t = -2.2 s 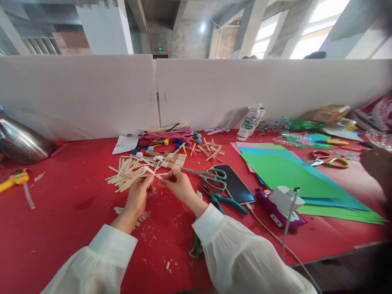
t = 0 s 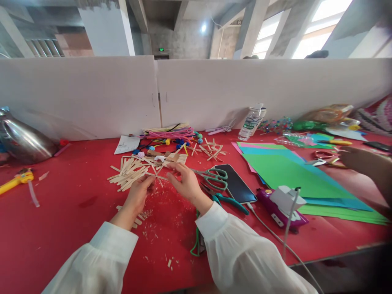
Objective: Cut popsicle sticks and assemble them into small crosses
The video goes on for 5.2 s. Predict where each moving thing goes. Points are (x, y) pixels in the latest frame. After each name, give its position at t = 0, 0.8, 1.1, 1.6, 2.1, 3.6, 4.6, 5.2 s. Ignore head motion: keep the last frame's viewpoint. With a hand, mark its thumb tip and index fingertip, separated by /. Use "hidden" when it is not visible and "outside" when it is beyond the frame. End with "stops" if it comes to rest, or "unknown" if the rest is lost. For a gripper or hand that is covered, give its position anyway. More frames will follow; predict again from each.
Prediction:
small wooden stick cross: (157, 176) (160, 180) (190, 150) (211, 143) stops
right hand: (169, 175)/(165, 167) (170, 176)/(165, 177) (189, 157)/(186, 158) (205, 152)/(207, 151) (209, 149)/(211, 147) (201, 155)/(201, 152) (208, 153)/(200, 151) (193, 161)/(195, 156)

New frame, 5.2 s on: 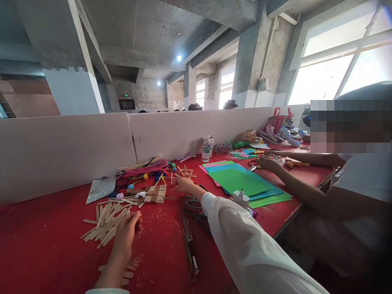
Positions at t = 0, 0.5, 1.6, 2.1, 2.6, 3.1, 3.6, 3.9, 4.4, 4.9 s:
banded bundle of popsicle sticks: (156, 194) (156, 194) (152, 185) (148, 189) stops
notched popsicle stick: hidden hidden hidden hidden hidden hidden hidden (137, 184) (168, 216) (168, 216)
left hand: (141, 211)/(141, 218) (123, 209)/(122, 212) (109, 213)/(107, 214) (107, 213)/(105, 214) (106, 213)/(104, 213) (107, 213)/(105, 213) (113, 211)/(111, 212) (127, 208)/(129, 208) (100, 212)/(103, 214) (121, 234)/(118, 220)
right hand: (174, 191)/(175, 186) (163, 193)/(164, 186) (156, 197)/(150, 175) (157, 198)/(155, 195) (145, 226)/(146, 226) (152, 186)/(154, 183) (151, 169)/(151, 168) (143, 195)/(143, 185) (174, 202)/(169, 206) (142, 200)/(139, 197)

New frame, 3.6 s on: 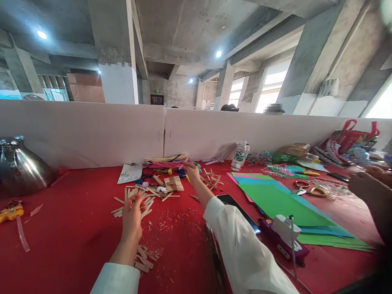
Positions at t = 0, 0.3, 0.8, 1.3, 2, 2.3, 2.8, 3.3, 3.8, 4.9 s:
crumpled white tissue: (162, 189) (162, 189) (162, 189) (161, 191) (146, 232) (174, 203) (171, 211) (185, 203) (177, 221) (166, 240)
notched popsicle stick: hidden (169, 177) (191, 230) stops
left hand: (142, 196)/(140, 196) (156, 197)/(156, 196) (132, 194)/(133, 196) (144, 218)/(142, 204) (119, 194)/(117, 192) (119, 195)/(116, 193) (122, 193)/(120, 192) (127, 193)/(126, 191) (130, 193)/(130, 192) (148, 201)/(149, 201)
right hand: (179, 164)/(178, 163) (172, 188)/(172, 178) (198, 203)/(192, 206) (166, 192)/(163, 189) (154, 228)/(153, 227) (178, 203)/(172, 202) (179, 215)/(171, 214) (186, 209)/(184, 208) (181, 224)/(176, 222) (169, 241)/(168, 239)

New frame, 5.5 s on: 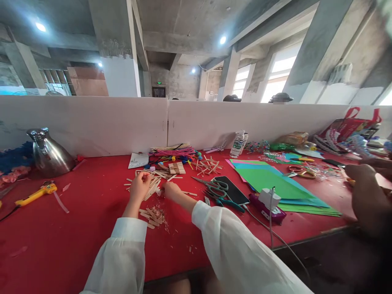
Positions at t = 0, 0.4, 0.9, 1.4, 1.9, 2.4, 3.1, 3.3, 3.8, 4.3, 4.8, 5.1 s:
crumpled white tissue: (160, 192) (150, 211) stops
notched popsicle stick: (190, 194) (190, 194) (190, 194) (190, 190) (189, 186) (187, 188) (182, 184) (182, 187) (183, 194) (180, 190) (182, 195) (191, 188)
plain popsicle stick: hidden hidden hidden hidden hidden hidden hidden hidden (181, 197) (179, 193) (181, 197) (187, 189)
small bunch of loose popsicle sticks: hidden hidden (153, 184) (153, 184) (152, 185) (156, 185) (166, 190) (169, 191) (178, 196) (174, 187) (173, 190) (171, 192)
left hand: (149, 176)/(150, 176) (148, 190)/(147, 189) (149, 189)/(149, 187) (150, 190)/(148, 190) (150, 192)/(148, 191) (149, 183)/(151, 186) (181, 189)/(178, 197) (184, 192)/(182, 196) (183, 196)/(177, 201) (172, 192)/(172, 194) (165, 193)/(168, 190) (166, 197)/(164, 196)
right hand: (160, 196)/(162, 195) (157, 205)/(152, 203) (180, 184)/(177, 185) (188, 192)/(190, 194) (189, 186)/(189, 187) (188, 187)/(187, 188) (179, 184)/(176, 180) (179, 187)/(177, 186) (184, 193)/(183, 192) (184, 191)/(181, 184) (186, 184)/(185, 183) (194, 180)/(191, 179)

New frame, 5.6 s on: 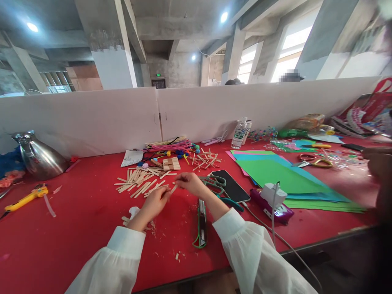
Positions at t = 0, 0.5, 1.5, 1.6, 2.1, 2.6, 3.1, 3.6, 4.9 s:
plain popsicle stick: (173, 189) (171, 186) (180, 208) (179, 208) (173, 208) (173, 208) (175, 210) stops
green and black utility knife: (202, 220) (202, 220) (206, 211) (204, 211) (191, 174) (193, 184) (196, 206) (197, 210) (197, 200)
left hand: (169, 191)/(170, 192) (168, 193)/(168, 196) (172, 212)/(175, 207) (172, 213)/(173, 210) (170, 203)/(171, 197) (171, 241)/(176, 211) (173, 248)/(179, 212) (173, 253)/(179, 215) (174, 253)/(180, 216)
right hand: (178, 181)/(175, 181) (188, 182)/(187, 185) (199, 206)/(196, 195) (197, 206)/(194, 188) (185, 178)/(181, 164) (182, 191)/(178, 188) (177, 206)/(175, 204) (179, 210)/(177, 207) (179, 204)/(179, 205)

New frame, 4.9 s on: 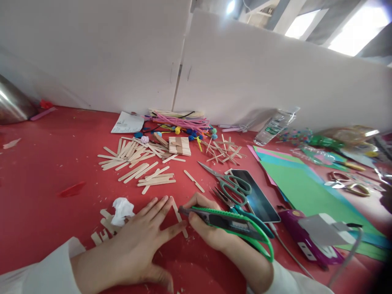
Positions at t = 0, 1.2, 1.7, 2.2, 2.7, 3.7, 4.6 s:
green and black utility knife: (225, 222) (232, 213) (225, 226) (222, 238) (227, 237) (226, 234) (227, 233)
left hand: (172, 293)/(185, 225) (173, 277)/(182, 216) (171, 291)/(183, 225) (170, 290)/(181, 228) (171, 289)/(184, 224) (172, 287)/(185, 225) (173, 292)/(185, 225)
right hand: (190, 213)/(188, 215) (198, 204)/(196, 205) (187, 215)/(186, 216) (187, 221)/(183, 219) (188, 219)/(185, 218) stops

